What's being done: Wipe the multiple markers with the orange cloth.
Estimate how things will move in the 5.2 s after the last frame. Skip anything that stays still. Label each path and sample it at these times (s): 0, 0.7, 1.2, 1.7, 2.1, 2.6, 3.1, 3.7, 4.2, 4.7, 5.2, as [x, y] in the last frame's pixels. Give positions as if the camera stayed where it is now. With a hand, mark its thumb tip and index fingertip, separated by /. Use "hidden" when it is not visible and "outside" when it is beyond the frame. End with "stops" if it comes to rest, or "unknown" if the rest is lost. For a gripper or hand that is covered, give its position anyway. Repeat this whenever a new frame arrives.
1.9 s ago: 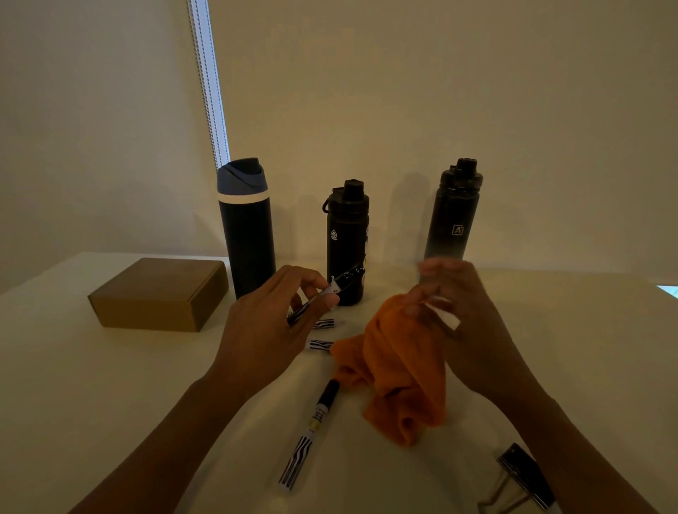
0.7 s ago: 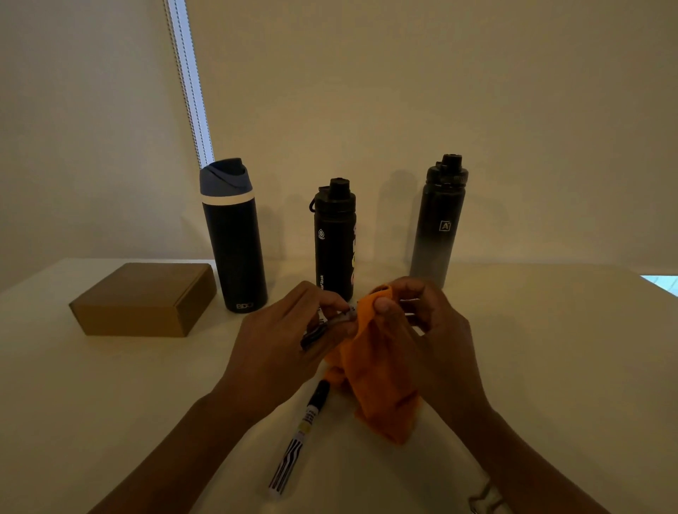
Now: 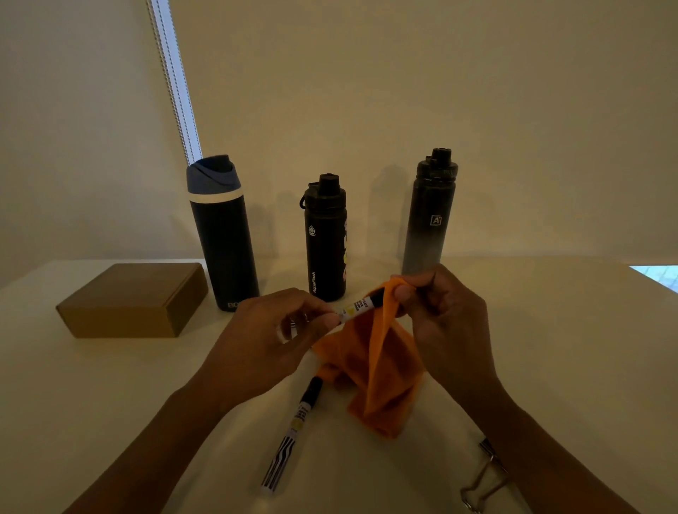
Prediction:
orange cloth: [376, 360] [378, 358] [377, 358] [378, 358] [381, 357] [379, 359] [382, 357] [380, 358] [383, 355] [384, 353] [375, 343]
striped marker with black cap: [347, 313] [347, 316] [349, 311] [350, 314] [356, 319] [354, 317] [357, 316] [354, 319] [367, 311] [367, 310] [356, 288]
left hand: [333, 320]/[337, 312] [337, 328]/[342, 316] [345, 330]/[345, 317] [347, 334]/[345, 321] [351, 338]/[348, 323] [346, 339]/[344, 324] [352, 342]/[346, 326] [350, 342]/[345, 323] [344, 332]/[351, 332] [345, 333]/[348, 330] [334, 316]/[344, 326]
right hand: [400, 287]/[399, 286] [400, 282]/[396, 281] [381, 292]/[385, 279] [396, 282]/[396, 278] [399, 276]/[400, 288] [377, 297]/[400, 282] [388, 284]/[402, 281] [382, 293]/[400, 281] [410, 274]/[408, 274] [413, 267]/[412, 275] [390, 288]/[390, 270]

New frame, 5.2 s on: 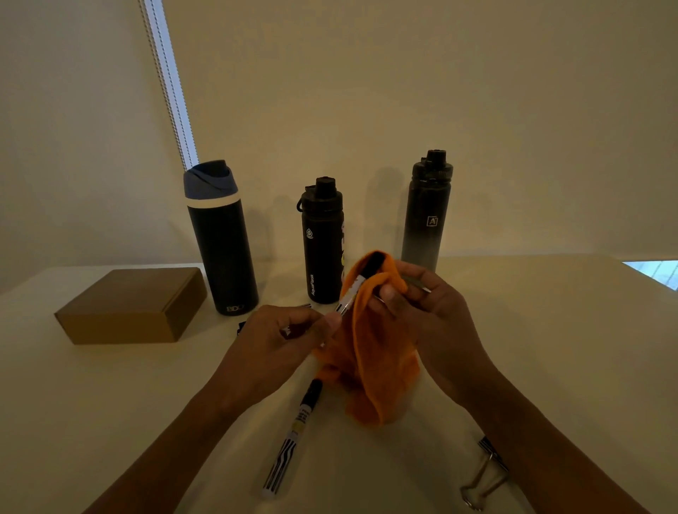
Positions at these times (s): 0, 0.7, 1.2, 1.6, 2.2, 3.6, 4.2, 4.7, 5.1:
orange cloth: [373, 344] [390, 334] [383, 329] [376, 339] [348, 363] [338, 370] [341, 368] [344, 366] [355, 372]
striped marker with black cap: [354, 290] [384, 292] [392, 282] [391, 301] [343, 318] [329, 325] [328, 325] [308, 311] [304, 320]
left hand: [332, 318]/[343, 328] [372, 359]/[379, 354] [364, 338]/[364, 339] [357, 333]/[353, 346] [306, 284]/[313, 270] [308, 309]/[314, 320] [295, 297]/[294, 320] [261, 275]/[269, 309] [268, 279]/[278, 316]
right hand: [387, 290]/[386, 271] [415, 266]/[414, 254] [411, 273]/[410, 257] [399, 284]/[387, 282] [352, 303]/[334, 310] [332, 338]/[339, 343] [332, 341]/[334, 327] [339, 344]/[344, 318] [362, 342]/[347, 310]

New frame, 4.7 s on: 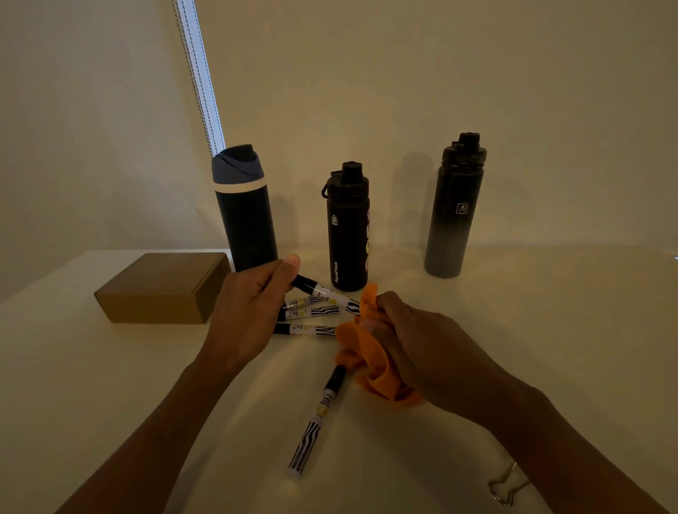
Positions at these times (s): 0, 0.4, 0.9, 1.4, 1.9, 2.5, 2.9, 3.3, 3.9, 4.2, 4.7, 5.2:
orange cloth: [369, 353] [381, 359] [397, 345] [406, 339] [404, 338] [388, 350] [396, 344] [402, 336] [396, 346] [402, 339] [400, 346] [398, 347]
striped marker with black cap: [334, 297] [328, 306] [308, 306] [309, 333] [299, 330] stops
striped marker with black cap: [318, 419] [318, 419] [318, 419] [318, 419] [310, 386] [355, 310] [366, 306] [372, 306] stops
left hand: [288, 259]/[294, 294] [294, 264]/[304, 301] [278, 290]/[278, 297] [318, 333]/[283, 336] [326, 387]/[309, 379] [356, 327]/[352, 308] [366, 322]/[359, 301] [365, 309]/[372, 288] [351, 314]/[355, 301] [352, 313]/[356, 302] [353, 317]/[357, 302] [358, 318]/[357, 298]
right hand: [365, 331]/[369, 306] [388, 330]/[373, 298] [408, 293]/[412, 296] [412, 283]/[435, 269] [432, 281]/[418, 267] [391, 308]/[405, 278] [406, 292]/[413, 268] [430, 273]/[429, 259] [409, 294]/[420, 272] [429, 280]/[428, 269] [411, 293]/[416, 269] [401, 298]/[419, 259]

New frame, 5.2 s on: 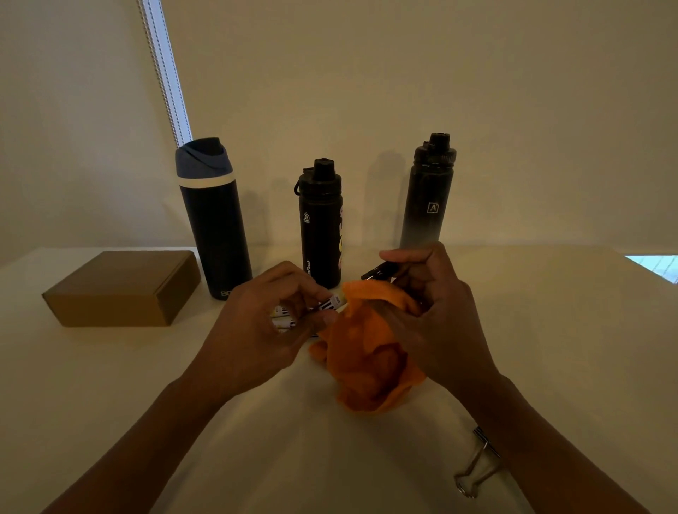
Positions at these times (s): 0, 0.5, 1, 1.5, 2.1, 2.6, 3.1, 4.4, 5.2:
orange cloth: [368, 346] [373, 339] [377, 334] [377, 331] [373, 336] [389, 319] [383, 319] [377, 332] [339, 372]
striped marker with black cap: [340, 301] [337, 299] [340, 301] [342, 297] [346, 306] [365, 269] [376, 277] [386, 273] [324, 312]
left hand: [328, 317]/[327, 297] [332, 317]/[327, 300] [324, 322]/[323, 299] [333, 316]/[328, 300] [346, 323]/[338, 303] [375, 340]/[363, 312] [333, 304]/[325, 304] [348, 319]/[343, 313] [305, 279]/[315, 277]
right hand: [371, 296]/[389, 257] [385, 278]/[394, 258] [405, 261]/[409, 259] [403, 252]/[411, 265] [393, 264]/[391, 271] [427, 242]/[422, 238] [449, 238]/[433, 237] [404, 261]/[388, 264] [341, 312]/[333, 334]

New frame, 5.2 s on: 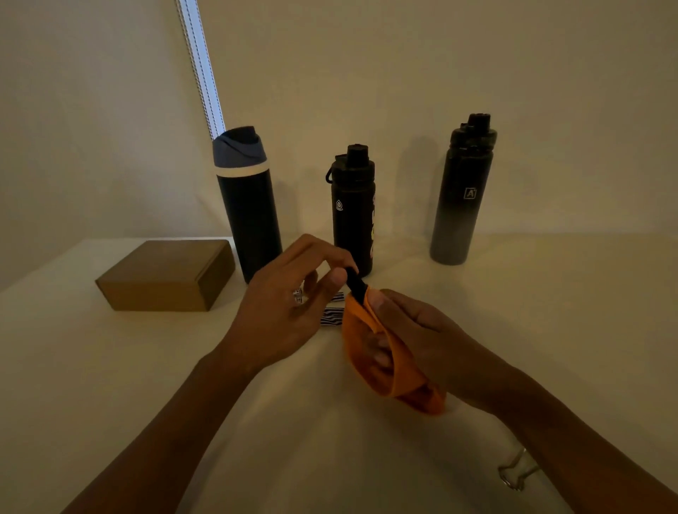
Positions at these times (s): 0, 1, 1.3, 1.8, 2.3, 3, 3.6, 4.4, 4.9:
orange cloth: [379, 358] [373, 356] [369, 357] [372, 360] [374, 361] [385, 360] [445, 312] [445, 335] [453, 341]
striped marker with black cap: [362, 299] [365, 302] [359, 308] [358, 300] [354, 298] [336, 294] [307, 311] [325, 306] [316, 304]
left hand: [345, 265]/[353, 264] [350, 279]/[358, 278] [334, 273]/[331, 295] [321, 268]/[321, 278] [310, 266]/[312, 275] [294, 255]/[304, 279] [271, 303]/[274, 297] [331, 330]/[311, 323] [447, 395]/[426, 375]
right hand: [381, 298]/[371, 321] [363, 317]/[366, 331] [359, 328]/[354, 315] [363, 321]/[364, 322] [366, 323]/[365, 314] [386, 322]/[366, 290] [515, 225]/[516, 234] [453, 259]/[462, 248] [472, 305]/[469, 293]

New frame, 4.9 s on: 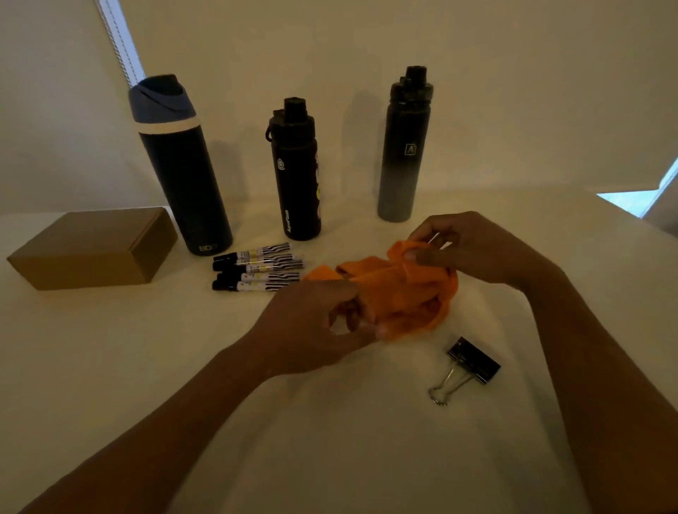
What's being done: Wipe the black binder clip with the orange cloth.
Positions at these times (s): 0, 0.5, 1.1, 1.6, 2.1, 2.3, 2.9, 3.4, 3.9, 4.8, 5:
orange cloth: [394, 288] [391, 284] [394, 280] [391, 281] [345, 284] [338, 286] [339, 286] [344, 292] [346, 295] stops
black binder clip: [468, 367] [468, 367] [450, 344] [334, 236] [312, 235] [313, 238] [309, 229] [321, 245] [323, 253] [328, 263] [327, 262]
left hand: [385, 334]/[368, 320] [463, 396]/[435, 358] [431, 348]/[424, 332] [309, 247]/[311, 240] [285, 236]/[291, 232] [286, 237]/[292, 234] [282, 232]/[291, 232] [295, 244]/[303, 243] [296, 253]/[305, 254] [303, 261]/[312, 259] [306, 260]/[315, 258]
right hand: [410, 254]/[408, 244] [446, 251]/[445, 245] [432, 244]/[431, 236] [413, 213]/[406, 213] [349, 237]/[341, 229] [344, 251]/[334, 244] [344, 247]/[333, 252] [341, 252]/[342, 232] [337, 258]/[335, 236] [336, 267]/[347, 249] [345, 254]/[349, 246]

